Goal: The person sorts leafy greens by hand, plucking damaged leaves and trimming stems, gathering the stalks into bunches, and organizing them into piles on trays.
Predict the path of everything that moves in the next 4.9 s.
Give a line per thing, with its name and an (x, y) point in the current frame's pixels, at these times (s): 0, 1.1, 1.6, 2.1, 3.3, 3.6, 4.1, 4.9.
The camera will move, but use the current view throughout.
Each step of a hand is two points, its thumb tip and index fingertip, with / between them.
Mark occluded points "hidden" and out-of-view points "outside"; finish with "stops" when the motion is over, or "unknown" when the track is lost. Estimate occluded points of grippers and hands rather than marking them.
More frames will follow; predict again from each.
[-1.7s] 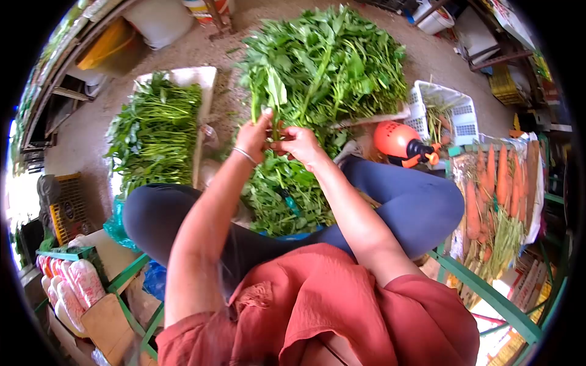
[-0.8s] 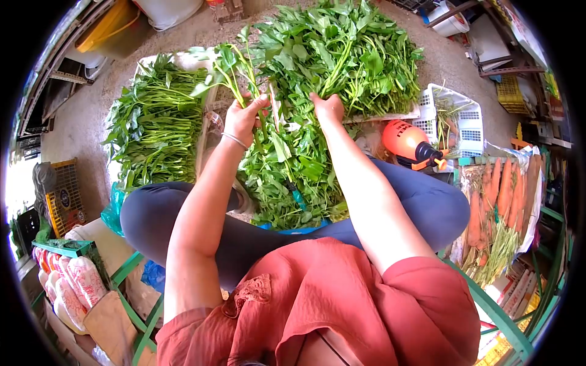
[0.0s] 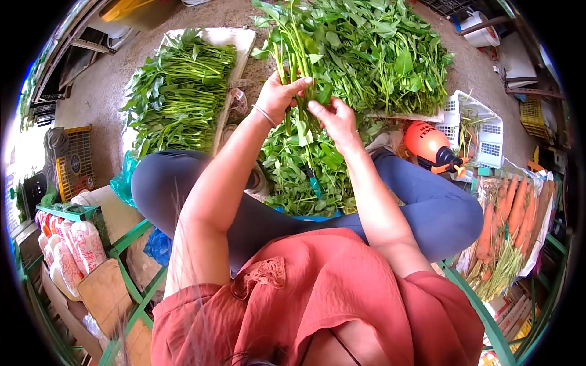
bunch of leafy green stalks: (290, 64) (293, 76) (259, 74) (278, 77) (279, 73) (281, 78) (291, 82) (286, 86)
left hand: (308, 78)/(304, 76) (309, 92)/(304, 92) (273, 68)/(271, 67) (283, 92)/(291, 76) (297, 87)/(299, 83) (297, 92)/(298, 86) (299, 99)/(304, 96) (302, 111)/(303, 107)
right hand: (312, 105)/(314, 101) (312, 96)/(313, 99) (316, 135)/(318, 137) (331, 88)/(325, 87) (319, 76)/(323, 72) (342, 68)/(342, 68) (338, 74)/(330, 73) (323, 89)/(323, 89)

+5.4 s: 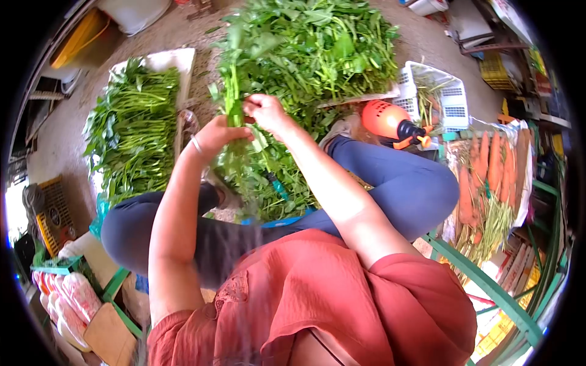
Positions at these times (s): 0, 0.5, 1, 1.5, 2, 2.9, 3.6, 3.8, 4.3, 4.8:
bunch of leafy green stalks: (235, 101) (217, 99) (222, 93) (229, 87) (203, 90) (220, 83) (225, 82) (196, 88) (206, 81) (200, 80)
left hand: (250, 130)/(253, 122) (232, 96)/(230, 109) (244, 107)/(241, 100) (247, 107)/(246, 104) (216, 92)/(219, 91) (248, 97)/(241, 95) (246, 101)/(245, 98) (218, 86)/(217, 86) (229, 93)/(228, 87) (222, 90)/(222, 84)
right hand: (243, 105)/(240, 105) (298, 97)/(298, 98) (245, 112)/(246, 113) (250, 99)/(250, 102) (297, 90)/(308, 84) (253, 113)/(263, 109) (254, 105)/(255, 109) (270, 135)/(274, 131) (244, 109)/(243, 115) (335, 65)/(364, 49)

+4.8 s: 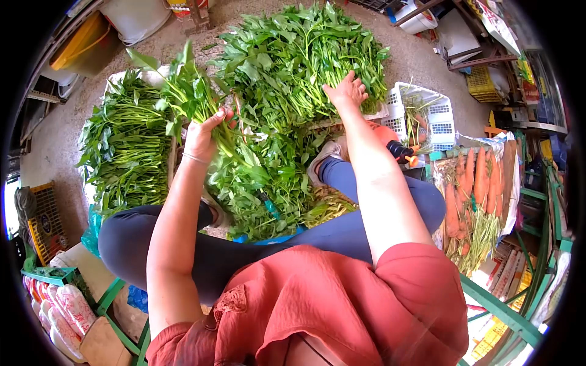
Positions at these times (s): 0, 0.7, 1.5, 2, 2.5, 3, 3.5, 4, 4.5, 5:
bunch of leafy green stalks: (200, 101) (197, 105) (202, 107) (209, 104) (225, 96) (218, 94) (226, 98) (214, 99) (218, 97) (219, 111)
left hand: (220, 112)/(220, 105) (220, 115)/(221, 112) (224, 115)/(226, 112) (231, 113)/(238, 110) (250, 107)/(252, 102) (244, 108)/(243, 100) (248, 118)/(248, 109) (231, 113)/(234, 104) (230, 117)/(235, 108) (234, 128)/(237, 123)
right hand: (328, 88)/(356, 72) (356, 69)/(360, 68) (345, 84)/(330, 83) (337, 85)/(344, 93) (309, 98)/(304, 93) (253, 123)/(259, 115) (255, 120)/(255, 121) (274, 174)/(279, 170) (230, 116)/(230, 116) (235, 122)/(237, 124)

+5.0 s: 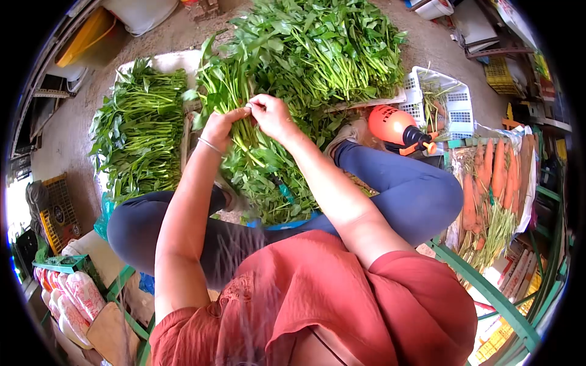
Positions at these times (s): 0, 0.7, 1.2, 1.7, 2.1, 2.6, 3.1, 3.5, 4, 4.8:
bunch of leafy green stalks: (230, 93) (239, 87) (219, 76) (227, 82) (250, 78) (270, 84) (264, 83) (235, 74) (235, 80) (242, 82)
left hand: (245, 110)/(249, 105) (260, 93)/(268, 95) (240, 87)/(246, 81) (242, 91)/(249, 90) (271, 86)/(275, 85) (286, 90)/(294, 91) (287, 102)/(287, 95) (253, 80)/(254, 84) (250, 85)/(253, 84) (257, 86)/(260, 85)
right hand: (246, 105)/(249, 106) (290, 93)/(297, 91) (339, 71)/(348, 63) (360, 56)/(367, 57) (353, 76)/(358, 75) (300, 101)/(296, 97) (277, 87)/(287, 90) (291, 136)/(300, 138) (364, 64)/(369, 62) (355, 72)/(369, 79)

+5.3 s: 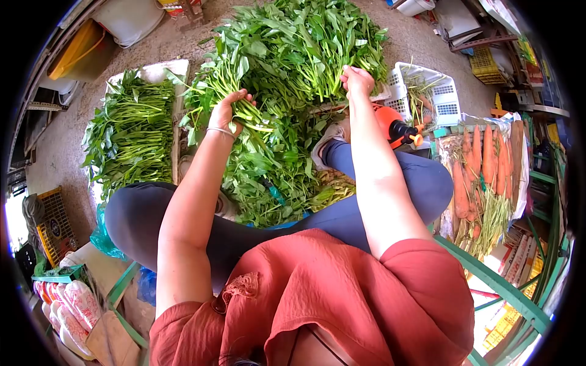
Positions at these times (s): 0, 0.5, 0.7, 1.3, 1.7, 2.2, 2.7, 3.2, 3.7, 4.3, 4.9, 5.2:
bunch of leafy green stalks: (226, 88) (226, 88) (225, 87) (225, 89) (228, 88) (232, 86) (236, 83) (204, 80) (207, 78) (204, 82) stops
left hand: (241, 91)/(244, 91) (242, 92)/(246, 93) (241, 92)/(244, 93) (239, 92)/(244, 93) (242, 92)/(247, 92) (254, 94)/(259, 100) (253, 99)/(260, 98) (219, 84)/(222, 84) (222, 83)/(235, 77) (220, 84)/(228, 82) (219, 85)/(226, 84) (220, 88)/(225, 86)
right hand: (344, 66)/(346, 69) (334, 80)/(344, 85) (336, 73)/(344, 76) (317, 79)/(331, 71) (319, 68)/(322, 69) (258, 102)/(259, 102) (260, 101)/(259, 99) (309, 93)/(325, 91) (346, 53)/(349, 56) (347, 55)/(351, 55) (326, 60)/(332, 63) (353, 51)/(338, 53)

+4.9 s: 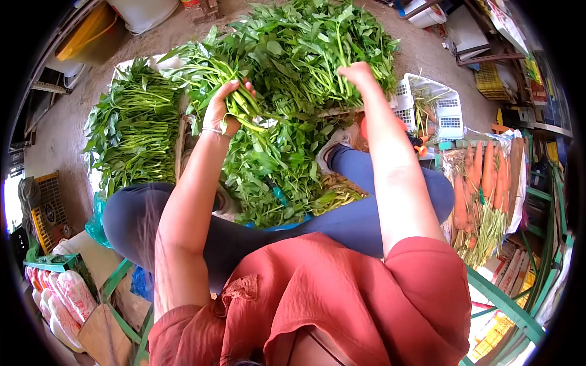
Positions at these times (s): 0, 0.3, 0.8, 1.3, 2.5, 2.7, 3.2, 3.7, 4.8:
bunch of leafy green stalks: (220, 78) (218, 80) (231, 81) (248, 82) (243, 76) (237, 74) stops
handful of leafy green stalks: hidden hidden hidden hidden hidden hidden (362, 65) (352, 57) (355, 54)
left hand: (236, 81)/(242, 81) (236, 84)/(241, 82) (248, 88)/(252, 88) (263, 97)/(267, 99) (251, 92)/(269, 83) (247, 90)/(263, 83) stops
right hand: (340, 66)/(345, 69) (368, 60)/(353, 61) (338, 57)/(333, 59) (275, 70)/(267, 98) (313, 49)/(314, 55) (346, 71)/(362, 69) (367, 67)/(365, 67) (336, 77)/(360, 72) (353, 65)/(343, 58)

